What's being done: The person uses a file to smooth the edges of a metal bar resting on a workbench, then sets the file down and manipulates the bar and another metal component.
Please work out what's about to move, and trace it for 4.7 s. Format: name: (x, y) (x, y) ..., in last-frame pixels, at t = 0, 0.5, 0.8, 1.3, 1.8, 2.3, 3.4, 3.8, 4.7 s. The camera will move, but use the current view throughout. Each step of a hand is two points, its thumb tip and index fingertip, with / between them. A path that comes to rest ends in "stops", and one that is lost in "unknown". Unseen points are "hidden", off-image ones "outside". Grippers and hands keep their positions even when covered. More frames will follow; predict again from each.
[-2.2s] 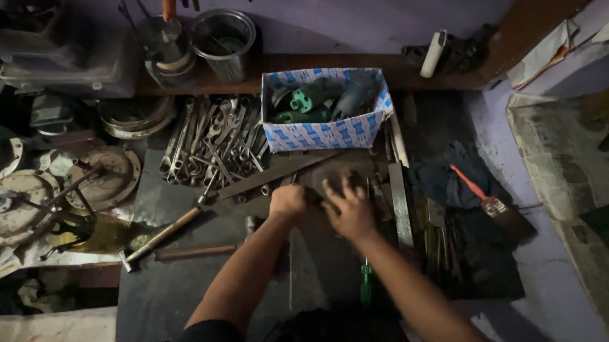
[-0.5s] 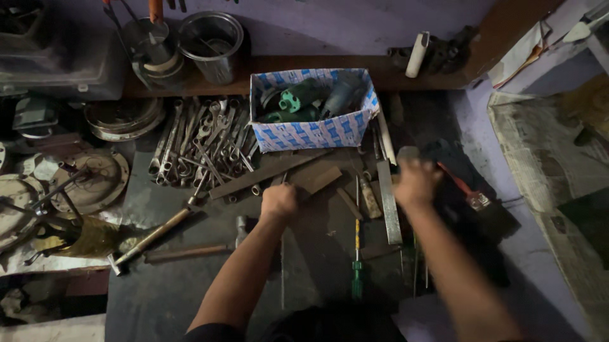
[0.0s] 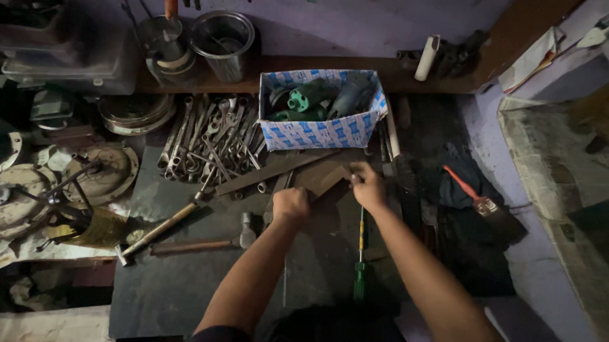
small dark abrasive piece: (355, 177) (344, 179) (342, 180) (338, 181) (347, 179) (323, 192) (351, 175) stops
right hand: (351, 177)/(351, 168) (340, 179)/(342, 174) (323, 188)/(322, 185) (337, 180)/(335, 176) (342, 175)/(343, 171) (321, 190)/(321, 185) (348, 175)/(347, 170) (342, 179)/(339, 175) (344, 175)/(341, 172)

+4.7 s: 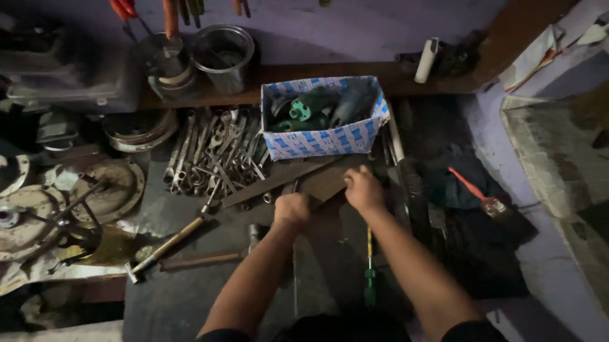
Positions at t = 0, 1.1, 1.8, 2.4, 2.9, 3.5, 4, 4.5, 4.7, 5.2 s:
small dark abrasive piece: (348, 180) (352, 180) (338, 183) (319, 199) (334, 189) (351, 178) (348, 178) (341, 185) (336, 190) (314, 197)
right hand: (346, 181)/(343, 177) (349, 182)/(345, 169) (335, 181)/(338, 179) (321, 200)/(322, 195) (327, 188)/(328, 185) (348, 177)/(351, 176) (345, 176)/(349, 174) (338, 184)/(341, 182) (334, 186)/(337, 184) (323, 202)/(315, 193)

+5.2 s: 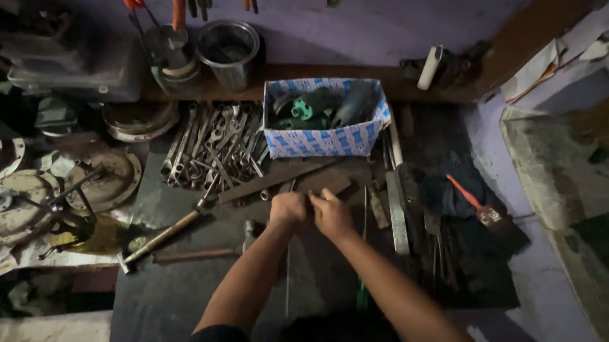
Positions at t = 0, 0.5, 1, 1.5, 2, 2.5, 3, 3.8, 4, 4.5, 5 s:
small dark abrasive piece: (312, 198) (324, 198) (347, 187) (345, 188) (321, 202) (321, 199) (328, 198) (309, 198) (340, 184) (334, 190) (349, 189)
right hand: (320, 204)/(313, 194) (335, 201)/(325, 190) (343, 190)/(338, 181) (347, 186)/(342, 178) (327, 203)/(319, 194) (328, 200)/(317, 191) (335, 197)/(326, 188) (318, 200)/(311, 191) (342, 183)/(339, 178) (336, 191)/(331, 184) (344, 193)/(341, 188)

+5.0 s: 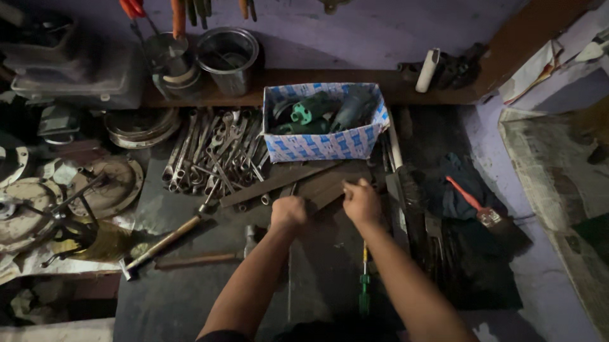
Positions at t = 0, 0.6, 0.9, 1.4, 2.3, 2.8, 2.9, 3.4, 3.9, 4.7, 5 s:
small dark abrasive piece: (347, 191) (330, 195) (355, 191) (349, 189) (336, 192) (312, 203) (320, 203) (344, 190) (343, 191) (347, 190) (336, 196)
right hand: (343, 194)/(340, 190) (330, 198)/(324, 189) (353, 187)/(350, 177) (348, 190)/(342, 184) (338, 195)/(332, 187) (322, 206)/(313, 197) (327, 201)/(320, 194) (341, 193)/(336, 187) (341, 191)/(338, 182) (347, 190)/(343, 183) (337, 200)/(332, 193)

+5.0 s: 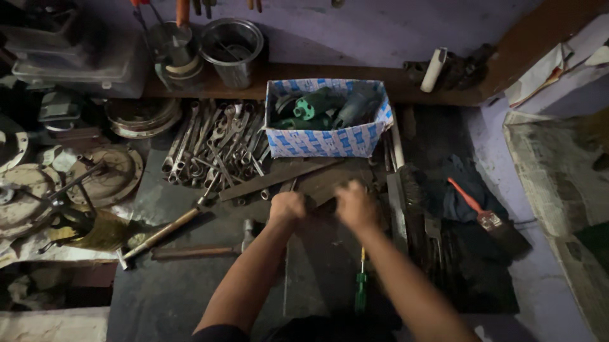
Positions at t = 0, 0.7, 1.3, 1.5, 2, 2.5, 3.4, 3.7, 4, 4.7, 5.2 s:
small dark abrasive piece: (340, 193) (321, 203) (345, 194) (317, 199) (316, 202) (348, 183) (318, 198) (317, 198) (333, 192) (347, 187) (310, 205)
right hand: (341, 197)/(336, 190) (325, 207)/(317, 198) (346, 191)/(342, 186) (327, 201)/(318, 193) (324, 202)/(315, 197) (344, 185)/(339, 179) (330, 196)/(325, 191) (328, 198)/(324, 192) (335, 191)/(331, 185) (344, 193)/(341, 187) (319, 205)/(313, 198)

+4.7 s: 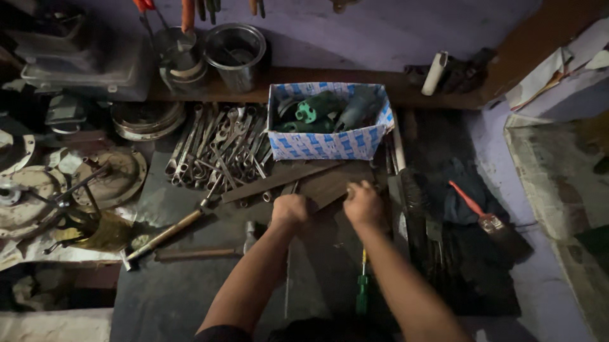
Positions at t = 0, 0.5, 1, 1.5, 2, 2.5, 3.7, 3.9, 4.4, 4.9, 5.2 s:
small dark abrasive piece: (349, 191) (312, 208) (323, 204) (352, 183) (349, 187) (342, 193) (350, 193) (323, 212) (343, 200) (362, 209) (372, 200)
right hand: (346, 197)/(343, 192) (322, 209)/(316, 202) (331, 205)/(325, 199) (347, 186)/(344, 181) (348, 186)/(346, 181) (343, 191)/(342, 189) (350, 192)/(346, 185) (330, 213)/(325, 209) (348, 199)/(342, 193) (352, 212)/(353, 201) (363, 204)/(365, 196)

